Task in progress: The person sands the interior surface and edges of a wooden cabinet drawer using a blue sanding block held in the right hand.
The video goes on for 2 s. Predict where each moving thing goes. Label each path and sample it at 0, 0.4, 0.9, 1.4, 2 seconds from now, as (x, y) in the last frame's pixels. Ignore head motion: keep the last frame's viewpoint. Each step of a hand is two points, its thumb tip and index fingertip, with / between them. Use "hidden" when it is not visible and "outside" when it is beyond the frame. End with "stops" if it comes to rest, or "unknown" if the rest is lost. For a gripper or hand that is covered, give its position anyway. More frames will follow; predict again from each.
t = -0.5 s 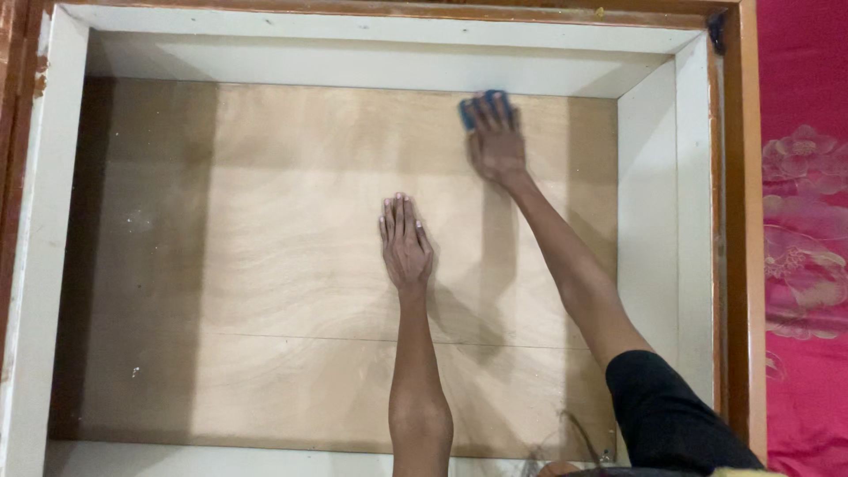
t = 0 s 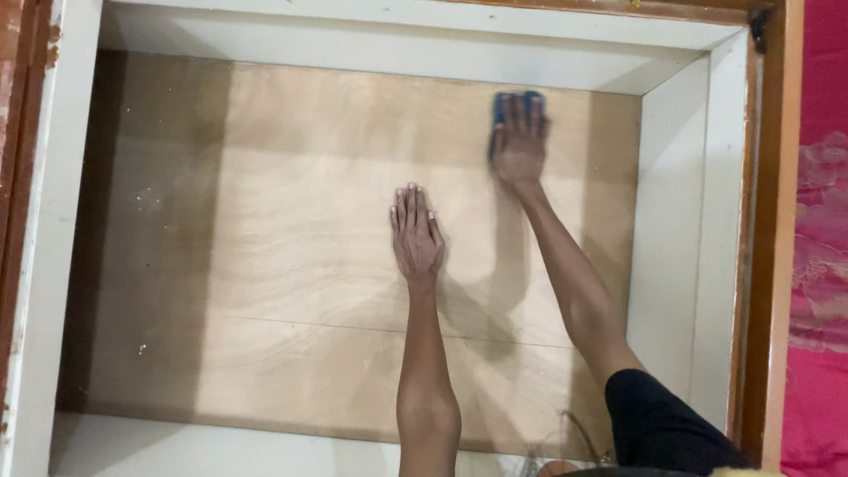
blue sanding block: (518, 114) (475, 145) (439, 164) (423, 162) (325, 169)
left hand: (429, 212)/(418, 187) (430, 212)/(421, 186) (424, 207)/(413, 180) (223, 214)/(205, 184) (155, 245)/(133, 216)
right hand: (486, 129)/(492, 99) (459, 177)/(451, 146) (428, 185)/(422, 155) (415, 182)/(408, 151) (300, 188)/(316, 158)

